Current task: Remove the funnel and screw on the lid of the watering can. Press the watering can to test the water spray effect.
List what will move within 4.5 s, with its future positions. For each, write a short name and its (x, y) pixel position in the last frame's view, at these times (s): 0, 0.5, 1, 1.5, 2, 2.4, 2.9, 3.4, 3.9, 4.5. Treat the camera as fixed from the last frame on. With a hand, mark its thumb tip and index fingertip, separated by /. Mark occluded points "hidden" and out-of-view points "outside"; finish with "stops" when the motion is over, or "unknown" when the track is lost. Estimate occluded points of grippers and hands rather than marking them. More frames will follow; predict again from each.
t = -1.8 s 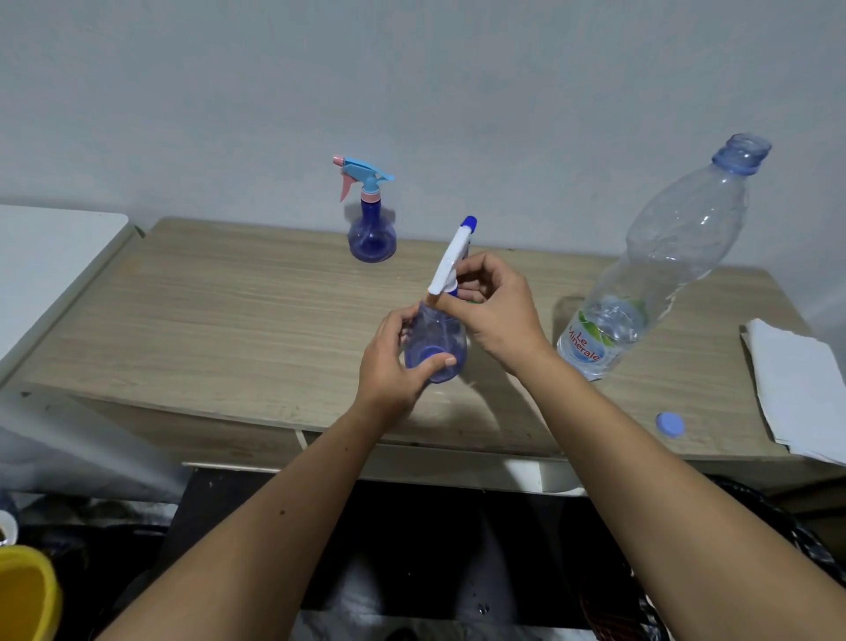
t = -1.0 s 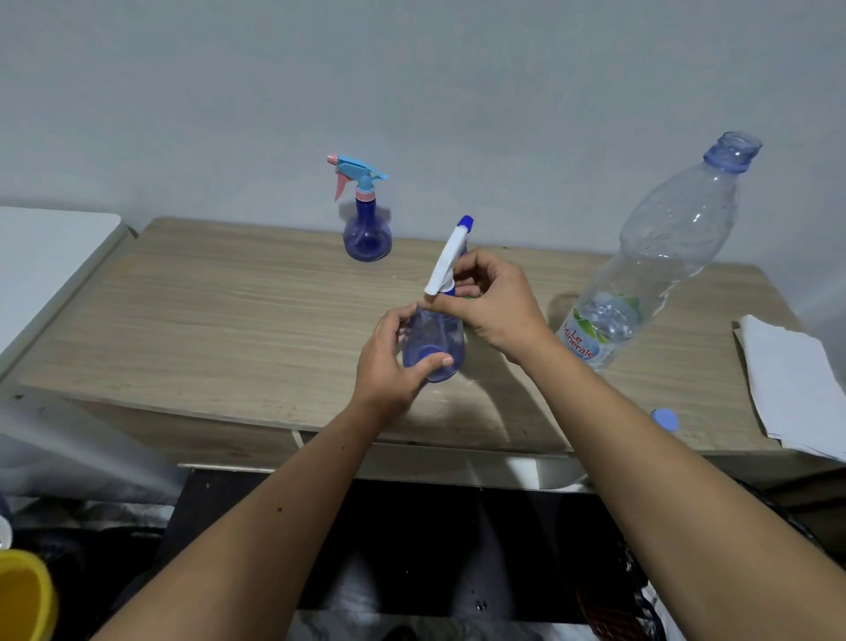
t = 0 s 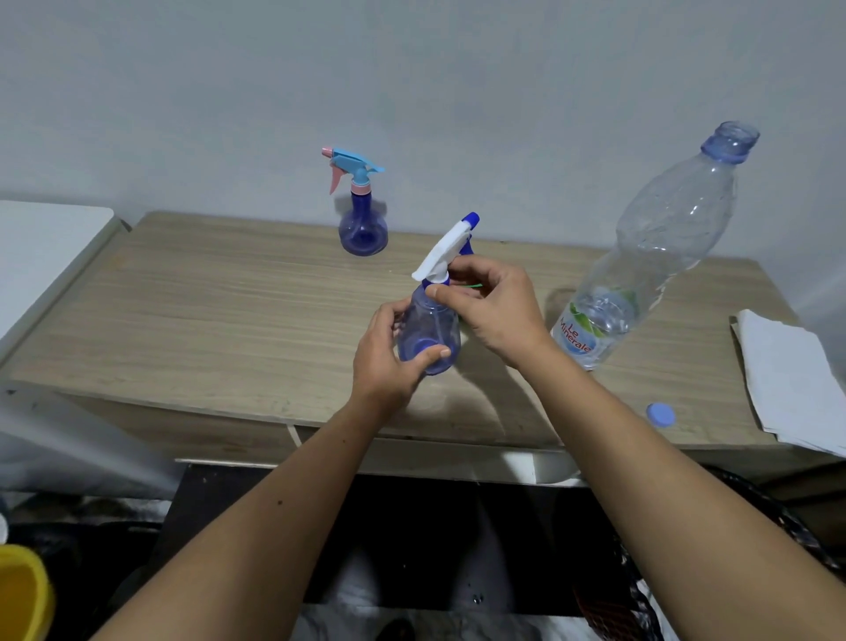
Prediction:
tall translucent blue spray bottle: (428, 328) (425, 326) (420, 334) (453, 404) (476, 432) (475, 429) (482, 434) (459, 407) (417, 322) (424, 321)
white and blue spray head: (446, 250) (444, 247) (449, 250) (428, 285) (428, 319) (428, 315) (432, 319) (429, 291) (422, 238) (429, 248)
left hand: (445, 348)/(415, 307) (447, 351)/(411, 304) (346, 357)/(316, 316) (345, 357)/(318, 316) (345, 358)/(319, 316) (345, 358)/(318, 317) (345, 357)/(318, 316) (346, 356)/(319, 316) (434, 373)/(405, 301) (439, 349)/(417, 302)
right hand: (436, 293)/(439, 271) (431, 295)/(438, 270) (397, 299)/(476, 239) (406, 298)/(415, 320) (409, 325)/(419, 346) (402, 322)/(421, 350) (424, 328)/(428, 334) (417, 309)/(424, 301) (414, 261)/(420, 247) (424, 287)/(440, 261)

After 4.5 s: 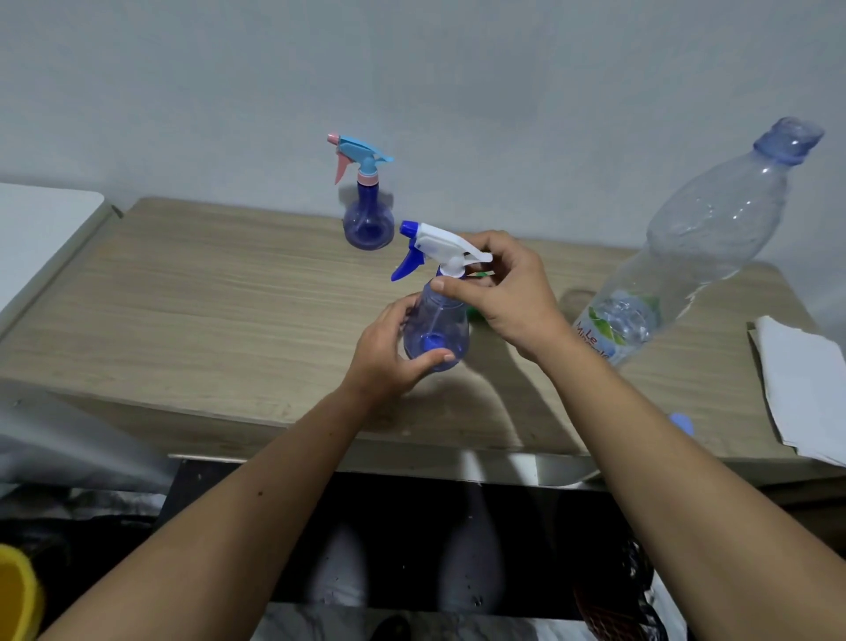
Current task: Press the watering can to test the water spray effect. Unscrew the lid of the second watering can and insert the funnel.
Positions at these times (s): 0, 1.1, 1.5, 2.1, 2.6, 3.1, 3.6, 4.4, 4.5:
tall translucent blue spray bottle: (438, 326) (433, 267) (435, 222) (441, 217) stops
white and blue spray head: (444, 247) (438, 183) (440, 151) (448, 140) stops
round purple spray bottle: (369, 222) (369, 222) (369, 222) (369, 222) (369, 222) (363, 223) (357, 243) (438, 356) (445, 360)
light blue and pink spray head: (358, 153) (358, 153) (358, 153) (358, 153) (358, 153) (360, 154) (356, 173) (445, 291) (458, 300)
left hand: (450, 353)/(426, 302) (449, 292)/(422, 242) (449, 244)/(425, 204) (456, 236)/(426, 193) (383, 244)/(355, 220) (378, 244)/(343, 205) (372, 268)/(341, 225) (459, 389)/(417, 328) (465, 395)/(427, 332)
right hand: (437, 289)/(455, 261) (440, 226)/(453, 199) (441, 186)/(452, 162) (445, 176)/(462, 143) (408, 199)/(433, 171) (359, 190)/(379, 170) (357, 203)/(373, 190) (440, 327)/(455, 302) (452, 335)/(468, 309)

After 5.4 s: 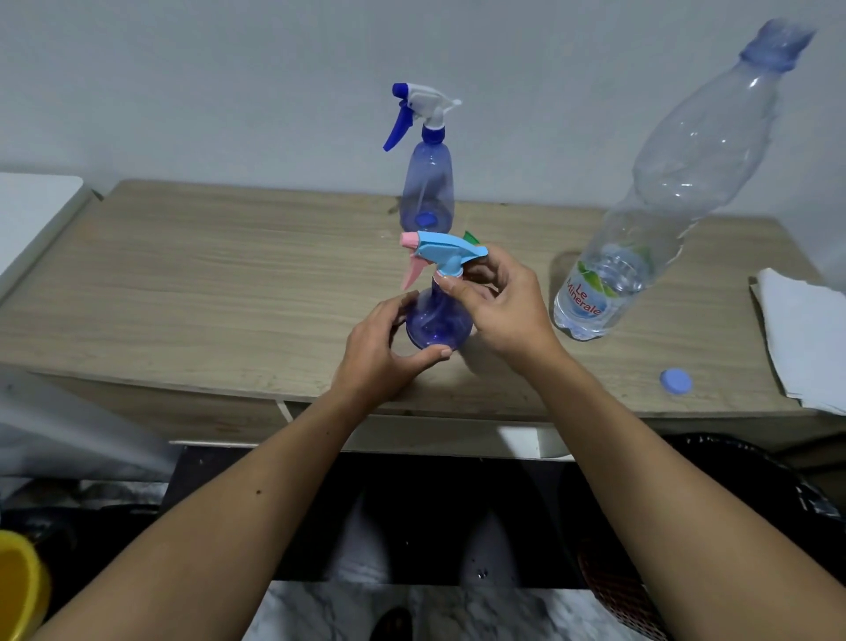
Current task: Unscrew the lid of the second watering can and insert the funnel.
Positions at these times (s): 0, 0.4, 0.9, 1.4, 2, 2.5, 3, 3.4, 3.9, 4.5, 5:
light blue and pink spray head: (444, 252) (442, 245) (441, 248) (438, 248) (445, 255) (483, 173) (564, 184) (512, 309) (497, 320) stops
green plastic funnel: (471, 239) (471, 239) (471, 239) (471, 239) (471, 239) (471, 239) (471, 239) (471, 239) (471, 239) (471, 239) (475, 259)
right hand: (444, 285)/(454, 261) (443, 284)/(466, 272) (435, 284)/(458, 261) (437, 280)/(458, 243) (441, 286)/(453, 232) (457, 208)/(504, 158) (538, 218)/(595, 179) (503, 322)/(534, 300) (487, 330)/(523, 308) (479, 281)/(497, 259) (487, 264)/(491, 257)

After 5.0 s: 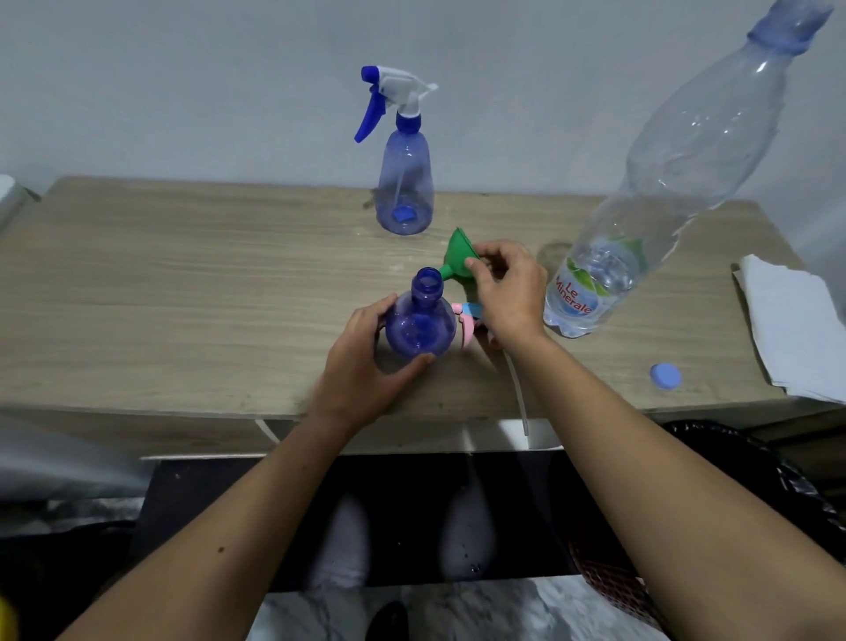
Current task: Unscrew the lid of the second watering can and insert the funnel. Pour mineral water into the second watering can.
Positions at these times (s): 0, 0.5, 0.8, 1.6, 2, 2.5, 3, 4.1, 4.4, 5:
green plastic funnel: (459, 256) (469, 203) (465, 238) (432, 256) stops
large clear mineral water bottle: (671, 184) (671, 184) (671, 184) (671, 184) (671, 184) (671, 184) (671, 184) (610, 200) (583, 221) (589, 230)
right hand: (472, 262)/(475, 254) (489, 220)/(492, 209) (484, 258)/(487, 248) (441, 288)/(444, 277) (445, 289)/(446, 273) (477, 271)/(491, 254) (613, 234)/(719, 208) (574, 240)/(615, 183) (556, 265)/(572, 205) (562, 261)/(571, 200)

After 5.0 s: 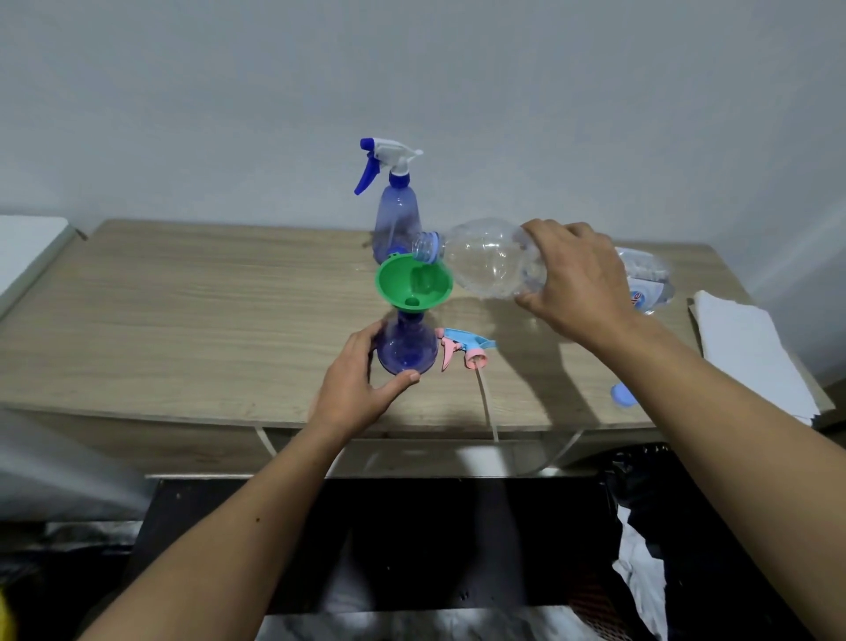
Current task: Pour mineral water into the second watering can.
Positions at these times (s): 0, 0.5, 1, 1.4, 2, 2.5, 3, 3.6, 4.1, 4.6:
large clear mineral water bottle: (542, 266) (548, 264) (558, 256) (564, 254) (564, 256) (569, 253) (553, 251) (575, 227) (584, 216) (584, 213)
right hand: (522, 291)/(527, 241) (528, 285)/(531, 242) (542, 284)/(535, 234) (548, 279)/(540, 234) (553, 280)/(543, 236) (552, 278)/(548, 229) (527, 286)/(546, 235) (535, 244)/(577, 213) (535, 229)/(591, 204) (525, 256)/(628, 222)

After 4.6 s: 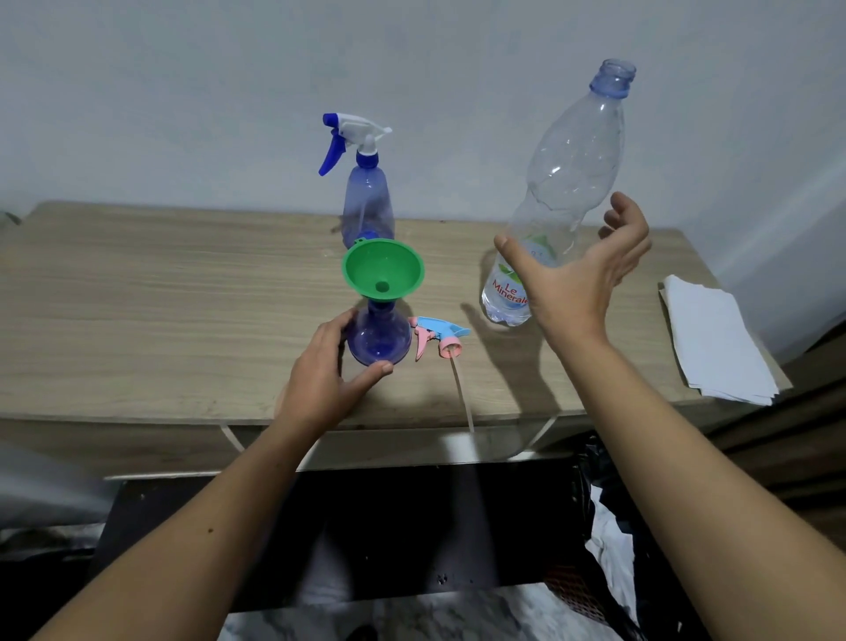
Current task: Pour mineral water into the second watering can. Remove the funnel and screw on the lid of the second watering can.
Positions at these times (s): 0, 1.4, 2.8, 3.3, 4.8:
green plastic funnel: (382, 270) (383, 252) (411, 272) (418, 275) (411, 280)
right hand: (499, 242)/(602, 206) (361, 291)/(402, 219) (404, 272)/(426, 275) (414, 267)/(426, 283) (435, 345)/(454, 347)

